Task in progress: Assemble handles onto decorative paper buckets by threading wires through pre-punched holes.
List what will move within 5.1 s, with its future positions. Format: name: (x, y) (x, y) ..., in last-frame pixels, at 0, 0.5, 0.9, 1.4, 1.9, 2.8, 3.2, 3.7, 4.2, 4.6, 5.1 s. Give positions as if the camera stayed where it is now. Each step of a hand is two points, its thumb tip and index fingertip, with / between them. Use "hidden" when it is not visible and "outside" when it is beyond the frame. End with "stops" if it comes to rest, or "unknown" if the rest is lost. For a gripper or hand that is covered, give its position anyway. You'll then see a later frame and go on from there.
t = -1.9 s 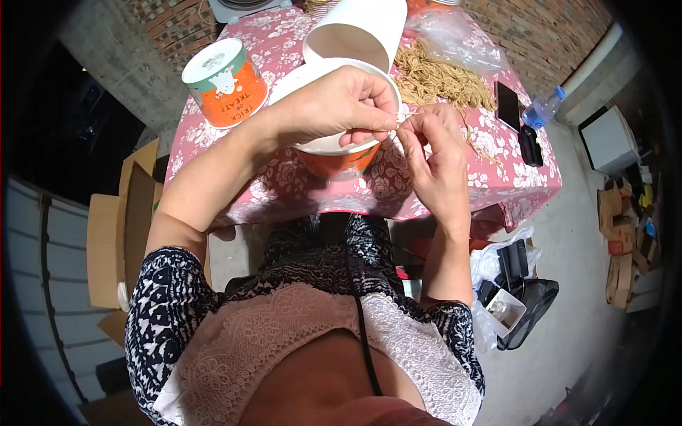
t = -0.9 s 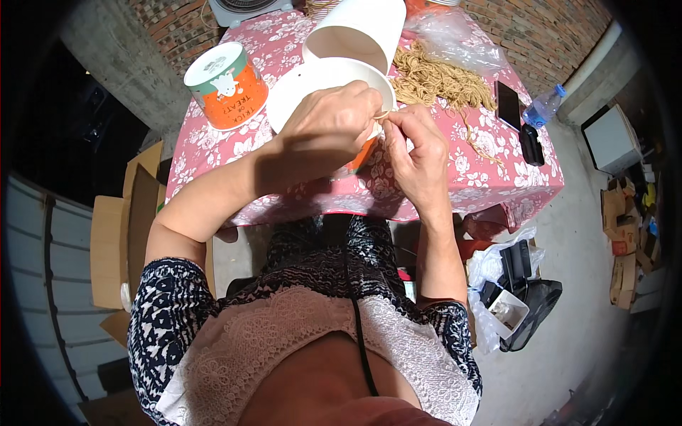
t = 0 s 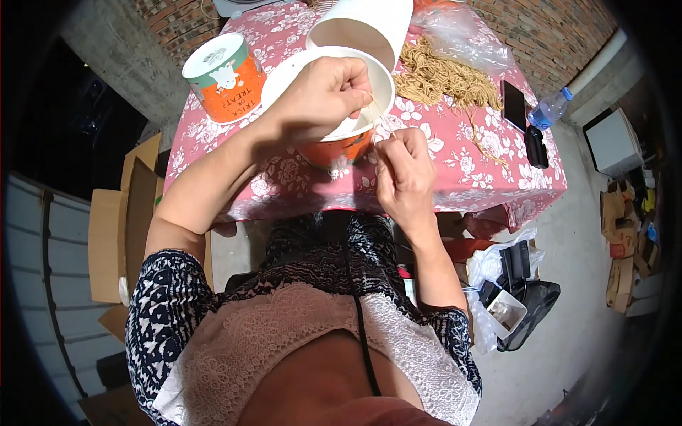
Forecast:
orange paper bucket with white interior: (332, 126) (331, 100) (330, 100) (329, 100) (326, 100) (325, 106) (313, 95) (326, 95) stops
tan twine handle strand: (382, 117) (384, 124) (383, 136) (383, 142) (375, 133) (384, 151) (381, 99) (342, 65) (342, 102) (337, 104) (348, 119)
left hand: (368, 99)/(361, 104) (370, 102)/(373, 98) (378, 117)/(376, 107) (377, 125)/(365, 119) (365, 123)/(361, 125) (251, 105)/(268, 94) (299, 134)/(299, 124) (363, 118)/(385, 94) (372, 181)/(381, 169) (363, 184)/(358, 184) (344, 191)/(340, 188)
right hand: (381, 156)/(381, 148) (389, 133)/(394, 127) (395, 119)/(383, 126) (398, 122)/(380, 135) (391, 131)/(379, 132) (416, 206)/(410, 208) (474, 191)/(458, 197) (442, 136)/(424, 141) (425, 135)/(408, 138) (421, 161)/(428, 131) (362, 194)/(365, 189)

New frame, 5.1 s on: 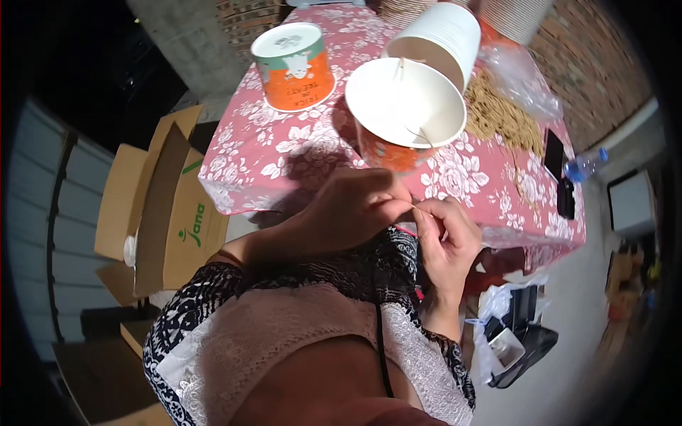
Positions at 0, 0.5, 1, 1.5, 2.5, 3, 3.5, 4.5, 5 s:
orange paper bucket with white interior: (403, 113) (404, 105) (399, 114) (400, 123) (393, 135) (391, 136) (394, 142) (394, 148) (395, 148)
tan twine handle strand: (420, 138) (445, 134) (397, 113) (422, 117) (443, 127) (442, 129) (442, 146) (446, 138) (438, 145)
left hand: (401, 205)/(399, 201) (367, 145)/(370, 128) (409, 173)/(405, 163) (390, 124)/(392, 119) (427, 144)/(423, 137) (421, 141)/(409, 139) (436, 121)/(429, 129) (446, 140)/(437, 141) (436, 141)/(433, 139)
right hand: (416, 212)/(421, 208) (495, 172)/(497, 167) (506, 183)/(505, 179) (442, 171)/(449, 172) (438, 156)/(442, 156) (433, 165)/(439, 167) (458, 164)/(466, 159) (448, 143)/(455, 138) (443, 158)/(449, 151)

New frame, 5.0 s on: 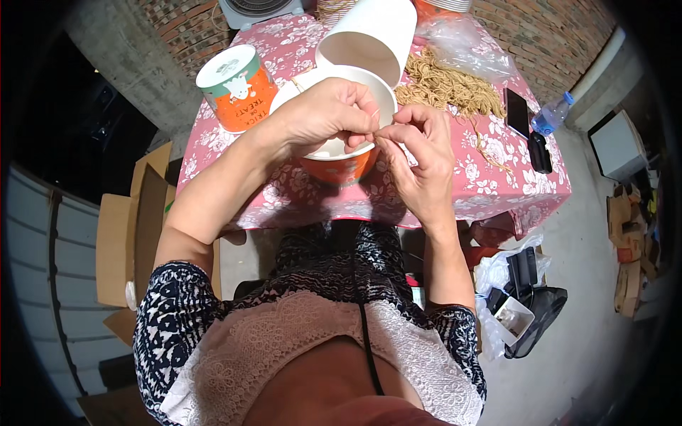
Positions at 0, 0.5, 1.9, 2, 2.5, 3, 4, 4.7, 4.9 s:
orange paper bucket with white interior: (339, 144) (332, 126) (328, 113) (329, 112) (328, 112) (330, 113) (332, 114) (333, 112) (339, 125)
tan twine handle strand: (377, 130) (379, 115) stops
left hand: (374, 126)/(370, 125) (366, 128)/(363, 125) (364, 122)/(361, 120) (364, 123)/(361, 122) (365, 118)/(362, 120) (363, 119)/(360, 119) (361, 115)/(360, 117) (368, 117)/(362, 114) (368, 114)/(359, 116)
right hand: (385, 141)/(388, 132) (389, 122)/(385, 115) (385, 125)/(382, 116) (384, 126)/(381, 117) (377, 128)/(376, 123) (388, 126)/(385, 115) (388, 121)/(389, 115) (385, 122)/(386, 121) (398, 129)/(401, 126)

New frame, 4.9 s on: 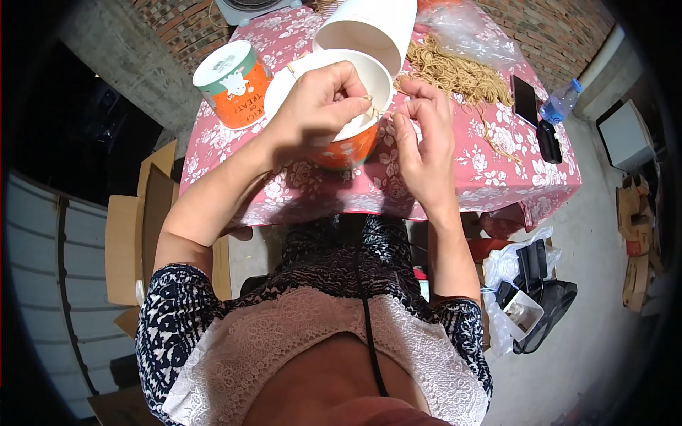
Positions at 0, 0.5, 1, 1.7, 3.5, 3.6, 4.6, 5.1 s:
orange paper bucket with white interior: (336, 117) (330, 120) (328, 122) (321, 98) (320, 105) (322, 104) (334, 115) (266, 146)
tan twine handle strand: (376, 110) (365, 111) (369, 115) (370, 120) (362, 128) (363, 128) (372, 85) hidden
left hand: (366, 105)/(357, 107) (357, 101)/(348, 102) (359, 96)/(353, 102) (358, 122)/(356, 117) (358, 130)/(351, 125) (358, 130)/(351, 125) (293, 131)/(287, 117) (208, 113)/(191, 128)
right hand: (398, 119)/(401, 116) (404, 131)/(392, 126) (388, 137)/(392, 133) (377, 123)/(383, 119) (372, 138)/(371, 137) (372, 137)/(371, 137) (403, 114)/(409, 120) (450, 136)/(441, 130)

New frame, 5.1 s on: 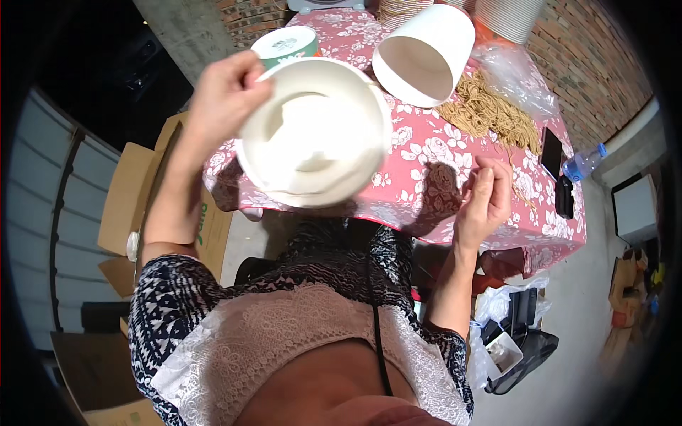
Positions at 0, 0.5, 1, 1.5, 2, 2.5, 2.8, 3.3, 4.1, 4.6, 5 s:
orange paper bucket with white interior: (313, 132) (168, 60) (279, 17) (301, 18) (298, 28) (296, 50) stops
orange paper bucket with white interior: (413, 70) (413, 70) (413, 70) (413, 70) (413, 70) (413, 70) (413, 70) (418, 72) (422, 80) (382, 73) (374, 99)
left hand: (268, 84)/(247, 93) (220, 29)/(216, 30) (336, 32)/(329, 27) (344, 34)/(340, 29) (353, 66)/(346, 66) (340, 97)/(339, 94) (359, 65)/(357, 63) (377, 72)/(376, 68) (389, 85)/(391, 75) (338, 61)/(348, 65) (312, 74)/(313, 74)
right hand: (483, 169)/(476, 162) (467, 163)/(460, 161) (464, 171)/(458, 169) (373, 140)/(380, 101) (341, 109)/(343, 83) (401, 143)/(397, 132) (455, 132)/(456, 133) (450, 97)/(461, 99) (457, 108)/(460, 110) (514, 119)/(510, 117) (500, 118)/(500, 119)

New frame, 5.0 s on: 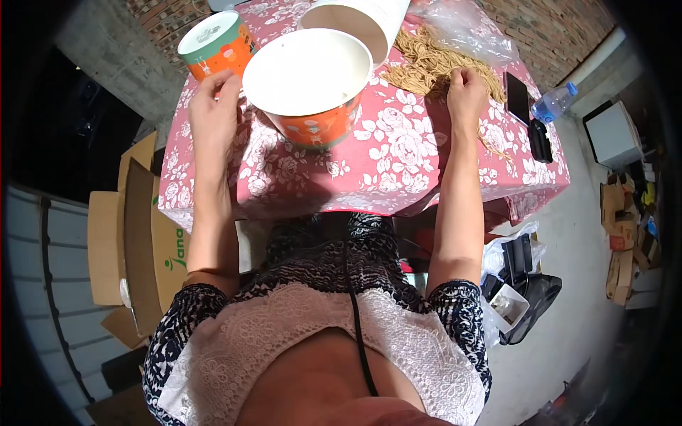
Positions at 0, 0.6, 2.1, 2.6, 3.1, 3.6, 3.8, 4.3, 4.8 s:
tan twine handle strand: hidden hidden (395, 119) (367, 140) (400, 162) (405, 150) (403, 150) (388, 111) (358, 106)
left hand: (240, 77)/(241, 75) (244, 117)/(247, 105) (276, 151)/(286, 147) (342, 197)/(342, 213) (333, 170)/(326, 195) (354, 159)/(347, 178) (348, 165)/(344, 175) (280, 95)/(289, 89) (328, 96)/(338, 88)
right hand: (456, 72)/(455, 73) (437, 80)/(438, 76) (376, 161)/(379, 159) (339, 220)/(334, 192) (352, 188)/(349, 185) (365, 170)/(362, 168) (358, 170)/(356, 170) (361, 120)/(362, 128) (358, 119)/(362, 126)

